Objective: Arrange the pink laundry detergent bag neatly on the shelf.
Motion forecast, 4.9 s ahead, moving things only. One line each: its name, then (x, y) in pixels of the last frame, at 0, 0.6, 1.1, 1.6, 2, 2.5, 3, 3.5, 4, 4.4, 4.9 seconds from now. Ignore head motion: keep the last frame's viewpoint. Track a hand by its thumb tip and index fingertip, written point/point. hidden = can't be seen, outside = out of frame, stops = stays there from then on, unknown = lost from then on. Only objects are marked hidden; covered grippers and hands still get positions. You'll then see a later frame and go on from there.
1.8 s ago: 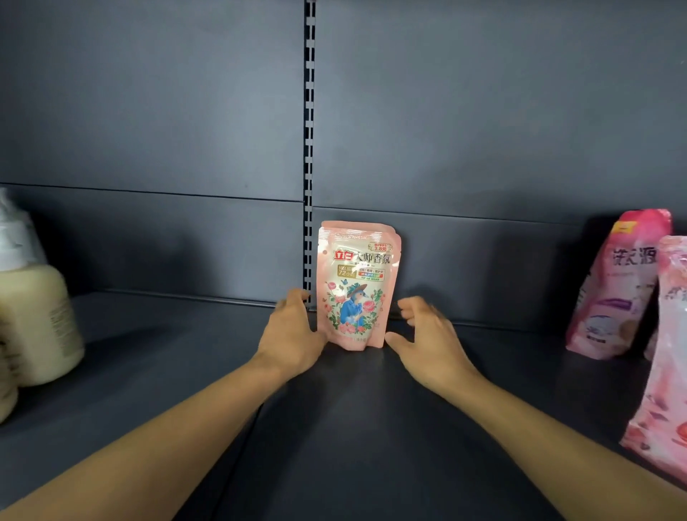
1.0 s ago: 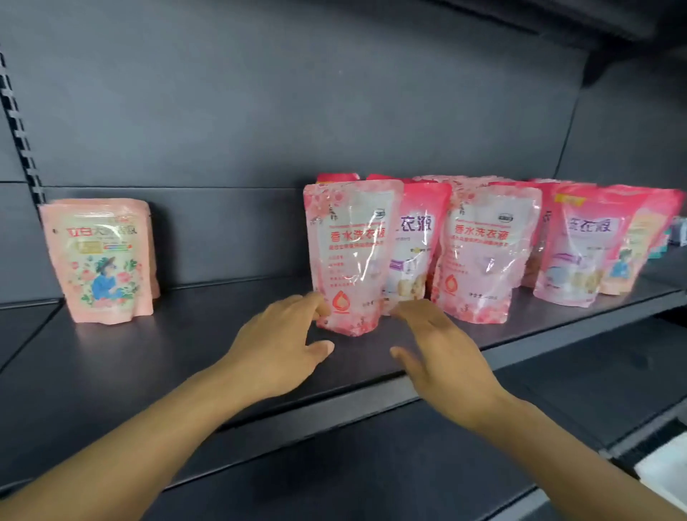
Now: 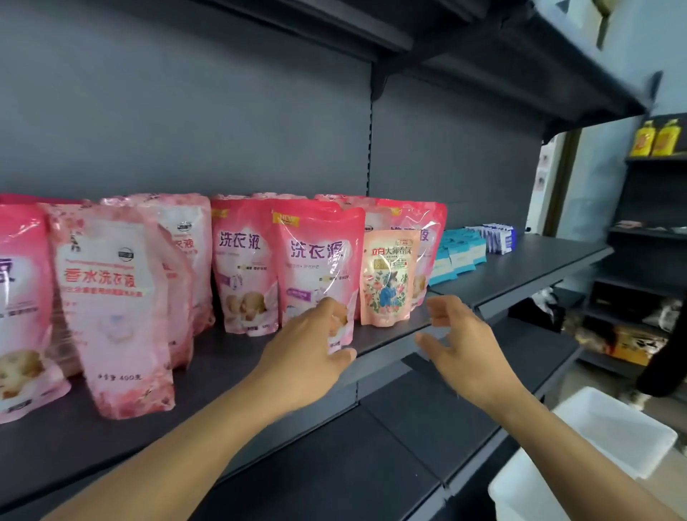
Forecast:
small peach detergent pouch: (389, 277) (388, 281) (409, 283) (407, 284) (402, 278) (394, 270) (398, 273) (403, 277) (403, 311) outside hidden
small peach detergent pouch: hidden hidden hidden hidden hidden (420, 239) (410, 257) (452, 250) (463, 273) (451, 370) outside
left hand: (356, 347)/(351, 313) (381, 301)/(377, 269) (409, 281)/(390, 268) (397, 256)/(404, 257) (395, 250)/(405, 255) (399, 245)/(403, 249) (409, 245)/(403, 255) (409, 252)/(406, 257) (407, 282)/(408, 288) (370, 514)/(388, 480) unknown
right hand: (416, 329)/(424, 298) (398, 262)/(398, 255) (423, 258)/(411, 257) (447, 247)/(447, 244) (430, 262)/(437, 241) (413, 276)/(410, 258) (411, 248)/(409, 241) (452, 227)/(449, 232) (457, 243)/(457, 247) (440, 312)/(444, 328) (266, 406)/(251, 456)

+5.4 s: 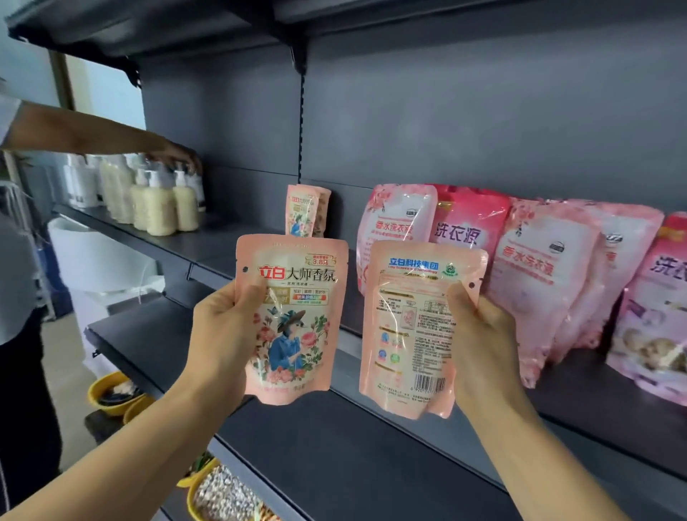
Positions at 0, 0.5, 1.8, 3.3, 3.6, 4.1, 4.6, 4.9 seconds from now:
small peach detergent pouch: (290, 318) (233, 249) (282, 215) (298, 215) stops
small peach detergent pouch: (419, 328) (327, 267) (315, 226) (280, 223) (269, 232) (266, 231) (263, 223) (272, 226)
left hand: (265, 272)/(289, 289) (230, 224)/(247, 232) (279, 200)/(288, 206) (270, 193)/(273, 197) (270, 199)/(278, 207) (264, 251)/(267, 212) (261, 244)/(259, 228) (267, 251)/(265, 233)
right hand: (449, 285)/(428, 289) (355, 237)/(335, 236) (332, 207)/(322, 205) (302, 208)/(293, 206) (275, 215)/(267, 212) (276, 212)/(260, 197) (260, 195)/(255, 192) (274, 197)/(281, 185)

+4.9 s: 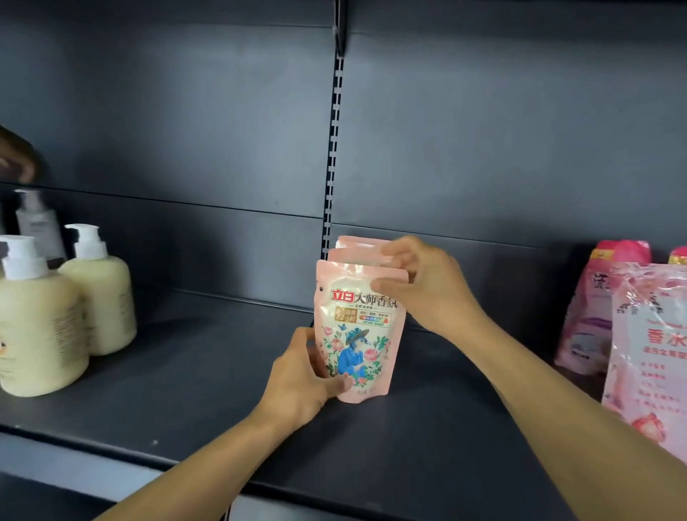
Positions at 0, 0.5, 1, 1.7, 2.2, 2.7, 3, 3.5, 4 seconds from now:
pink floral laundry detergent bag: (652, 360) (652, 360) (652, 360) (652, 360) (676, 373) (594, 353) (499, 300) (464, 291) (458, 286)
left hand: (352, 381)/(329, 341) (352, 371)/(334, 342) (350, 373)/(327, 326) (534, 403)/(527, 344) (649, 344)/(632, 323) (544, 292)/(564, 306) (457, 262)/(477, 270) (441, 270)/(425, 260) (469, 343)/(420, 292)
right hand: (372, 280)/(379, 256) (392, 297)/(396, 296) (389, 304)/(400, 289) (670, 380)/(684, 353) outside (655, 266)/(639, 274) (542, 237)/(547, 260) (496, 247)/(499, 259) (482, 268)/(475, 267)

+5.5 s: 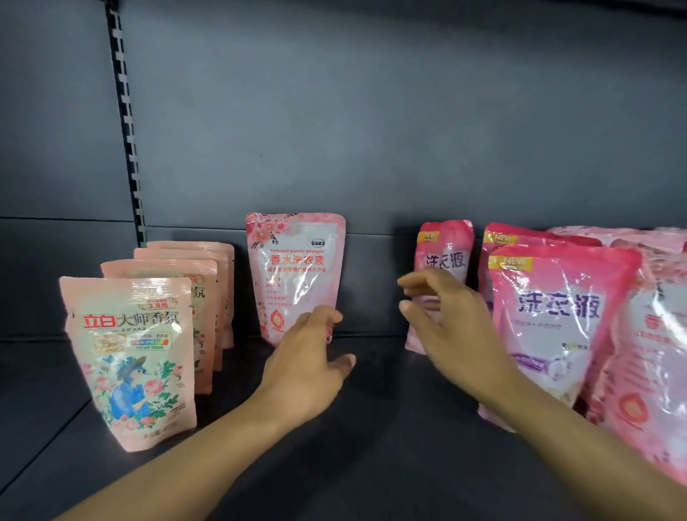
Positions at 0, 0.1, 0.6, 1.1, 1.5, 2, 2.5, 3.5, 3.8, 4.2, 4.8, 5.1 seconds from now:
pink floral laundry detergent bag: (652, 365) (652, 365) (652, 365) outside outside (642, 393) (587, 392) (330, 378) (309, 372) (327, 353) stops
pink floral laundry detergent bag: hidden hidden hidden hidden hidden outside outside (524, 353) (487, 351) (491, 341) stops
left hand: (354, 353)/(343, 314) (387, 363)/(380, 322) (625, 403)/(613, 351) outside/(647, 346) outside (648, 298)/(651, 304) (589, 301)/(585, 308) (278, 269)/(289, 288) (259, 269)/(269, 284) (281, 266)/(295, 273) (262, 281)/(278, 301) (264, 343)/(293, 332)
right hand: (402, 302)/(396, 283) (444, 315)/(436, 294) outside outside outside outside outside (568, 280)/(544, 307) (538, 287)/(513, 327) (443, 309)/(467, 263) (373, 288)/(372, 316) (361, 297)/(347, 284)

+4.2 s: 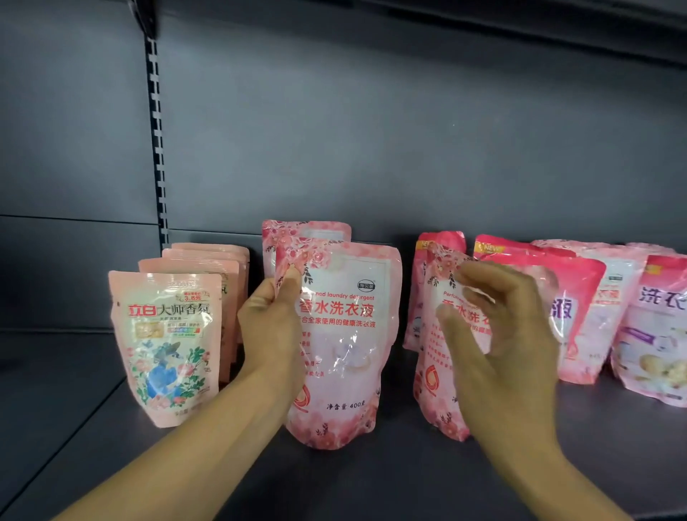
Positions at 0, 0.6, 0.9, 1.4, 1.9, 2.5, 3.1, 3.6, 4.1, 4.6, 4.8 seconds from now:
pink floral laundry detergent bag: (338, 343) (333, 344) (333, 340) (333, 325) (314, 303) (308, 303) (310, 302) (304, 233) stops
pink floral laundry detergent bag: (456, 338) (456, 338) (456, 338) (456, 338) (456, 338) (456, 338) (456, 338) (456, 338) (469, 342) (319, 324) (316, 328)
left hand: (301, 266)/(314, 272) (285, 278)/(296, 297) (284, 332)/(308, 324) (273, 316)/(294, 324) (265, 300)/(281, 304) (316, 370)/(271, 308) (316, 369)/(272, 314) (349, 379)/(321, 326) (423, 420)/(382, 348) (346, 419)/(279, 317) (334, 412)/(265, 319)
right hand: (439, 303)/(460, 265) (379, 287)/(378, 312) (368, 295)/(356, 284) (367, 283)/(358, 272) (341, 269)/(334, 264) (334, 289)/(328, 289) (337, 289)/(332, 295) (485, 337)/(534, 308) (498, 283)/(490, 306) (353, 259)/(338, 267) (350, 263)/(332, 268)

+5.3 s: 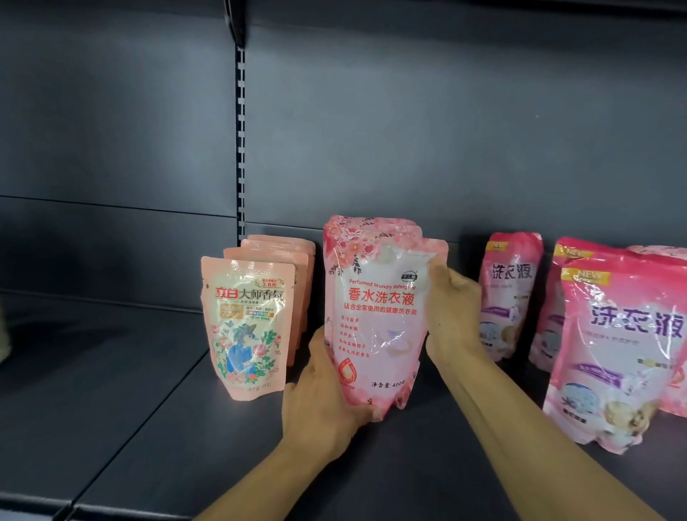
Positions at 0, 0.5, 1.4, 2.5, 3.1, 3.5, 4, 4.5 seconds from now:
left hand: (386, 409)/(331, 325) (384, 403)/(329, 328) (327, 275)/(342, 279) (311, 363)/(316, 377) (314, 370)/(324, 370) (366, 408)/(328, 345) (358, 414)/(312, 329) (509, 439)/(510, 384)
right hand: (434, 249)/(417, 288) (424, 253)/(429, 290) (445, 263)/(441, 293) (409, 371)/(412, 383) (406, 373)/(410, 387) (410, 382)/(410, 393) (410, 388)/(409, 372) (575, 450)/(573, 407)

